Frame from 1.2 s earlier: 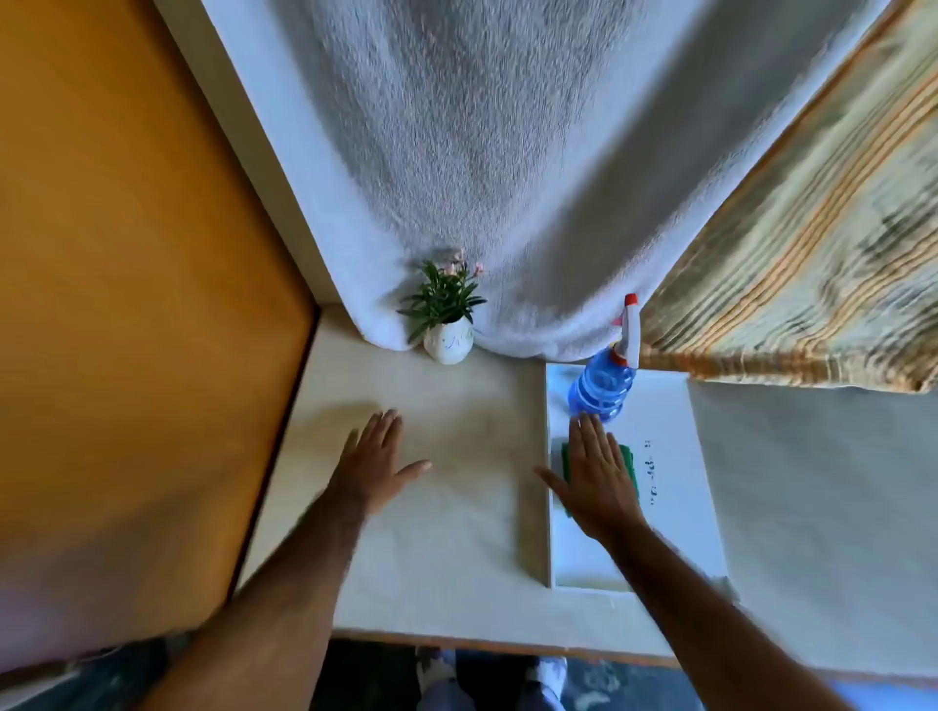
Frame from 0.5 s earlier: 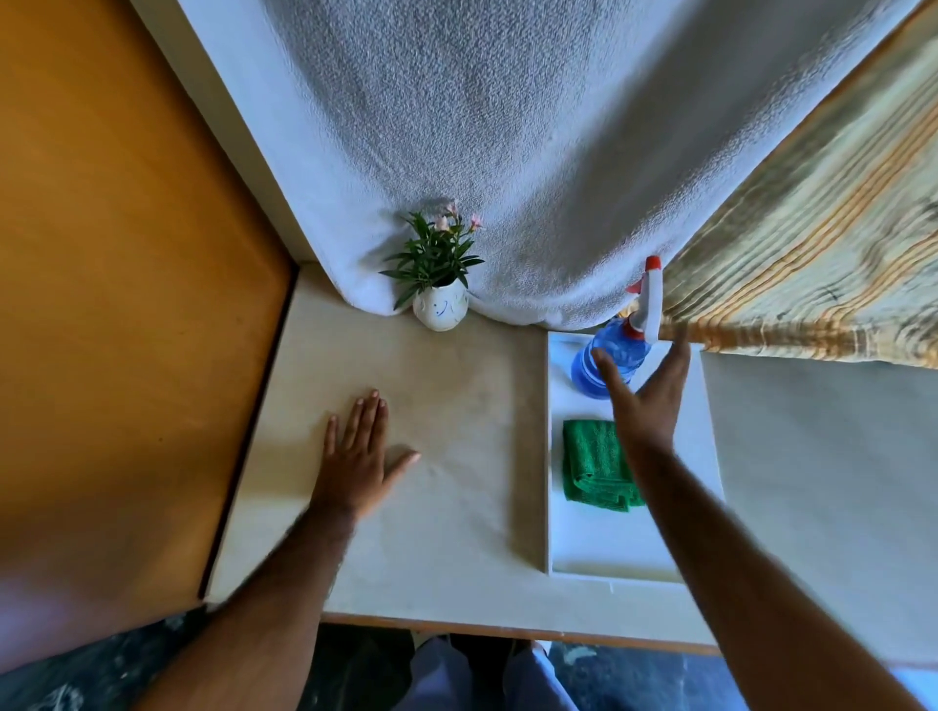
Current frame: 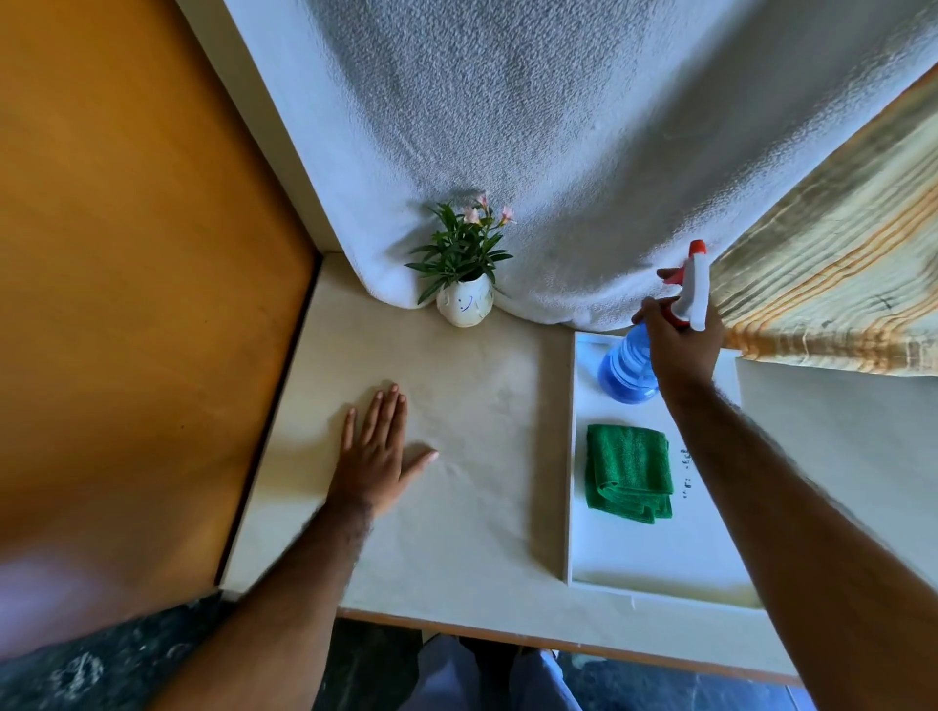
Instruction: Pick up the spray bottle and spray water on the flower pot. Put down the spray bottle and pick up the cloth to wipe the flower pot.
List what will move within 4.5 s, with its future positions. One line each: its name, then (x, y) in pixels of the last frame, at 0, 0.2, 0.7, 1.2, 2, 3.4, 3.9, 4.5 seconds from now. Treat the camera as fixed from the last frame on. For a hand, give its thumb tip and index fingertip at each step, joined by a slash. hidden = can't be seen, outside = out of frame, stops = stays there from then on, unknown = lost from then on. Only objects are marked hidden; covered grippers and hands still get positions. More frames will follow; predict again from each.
blue spray bottle: (645, 349) (616, 352) (517, 420) (514, 421) (646, 336) (649, 352) stops
folded green cloth: (629, 471) (629, 471) (629, 471) (629, 471) (629, 471) (623, 462) (462, 333) (455, 345)
right hand: (651, 306)/(658, 282) (613, 298)/(616, 280) (471, 352)/(482, 362) (477, 345)/(488, 364) (657, 290)/(663, 262) (650, 500)/(633, 442) (470, 344)/(458, 323) (464, 355)/(446, 340)

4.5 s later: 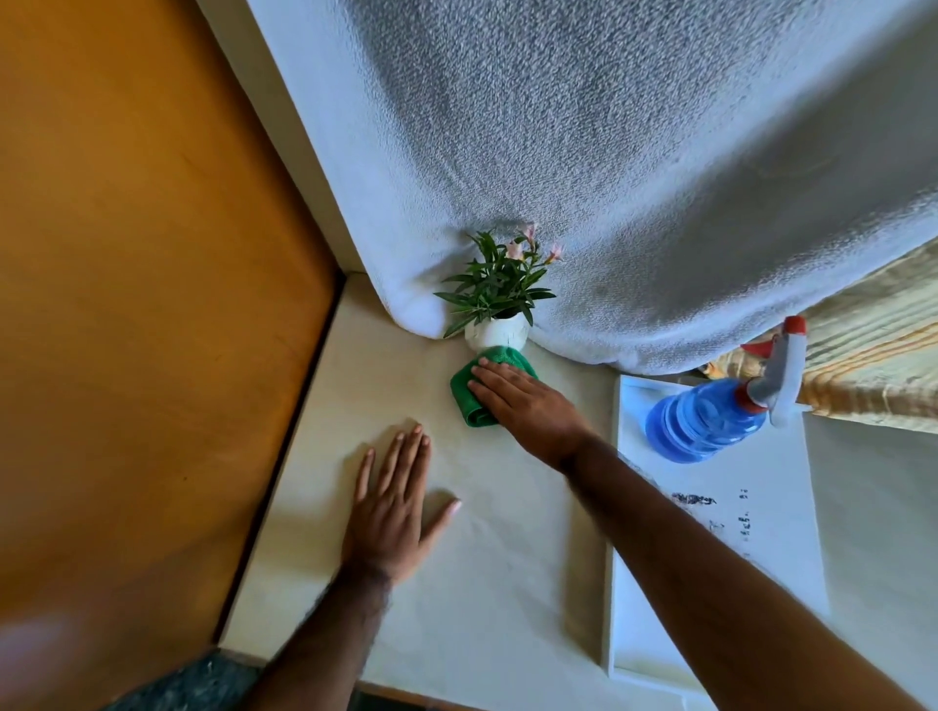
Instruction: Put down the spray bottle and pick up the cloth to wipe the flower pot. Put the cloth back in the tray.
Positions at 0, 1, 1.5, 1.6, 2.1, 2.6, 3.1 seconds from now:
folded green cloth: (488, 386) (484, 363) (477, 382) (459, 365) (473, 392) (620, 493) (668, 545)
right hand: (498, 398)/(478, 379) (498, 368)/(478, 351) (497, 387)/(471, 372) (477, 370)/(454, 357) (509, 396)/(469, 379) (650, 502)/(623, 459) (632, 572)/(667, 512)

